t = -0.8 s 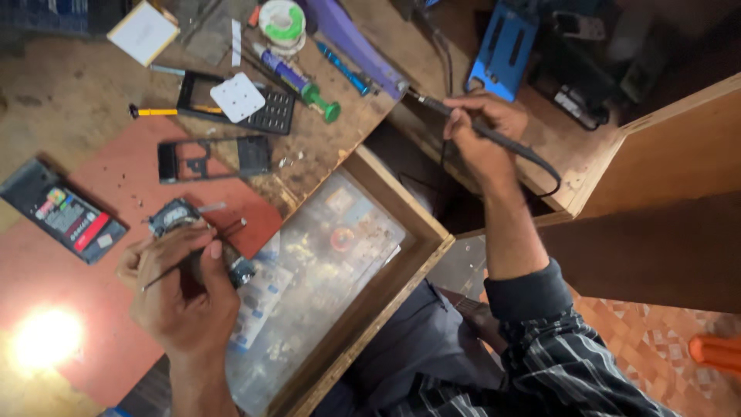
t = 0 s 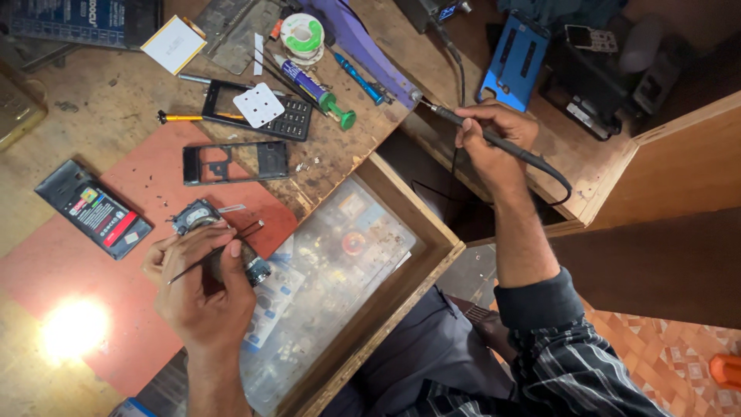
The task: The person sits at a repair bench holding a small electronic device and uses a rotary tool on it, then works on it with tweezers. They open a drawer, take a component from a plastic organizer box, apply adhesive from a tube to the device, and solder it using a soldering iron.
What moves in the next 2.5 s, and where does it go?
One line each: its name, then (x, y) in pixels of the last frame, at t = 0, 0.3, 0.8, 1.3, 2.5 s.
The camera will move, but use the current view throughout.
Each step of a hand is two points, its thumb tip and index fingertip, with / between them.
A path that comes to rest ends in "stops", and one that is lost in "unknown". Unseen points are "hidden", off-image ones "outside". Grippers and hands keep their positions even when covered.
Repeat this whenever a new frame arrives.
black soldering iron: (493, 138) (485, 147) (339, 205) (328, 224) (328, 226)
thin dark tweezers: (214, 251) (209, 255) (180, 267) (179, 273) (182, 274)
left hand: (234, 237)/(225, 238) (226, 239)/(218, 240) (197, 256)/(181, 258) (194, 262)/(180, 264) (196, 262)/(183, 264)
right hand: (464, 118)/(460, 112) (456, 127)/(444, 117) (276, 215)/(266, 205) (276, 231)/(265, 224) (276, 233)/(265, 224)

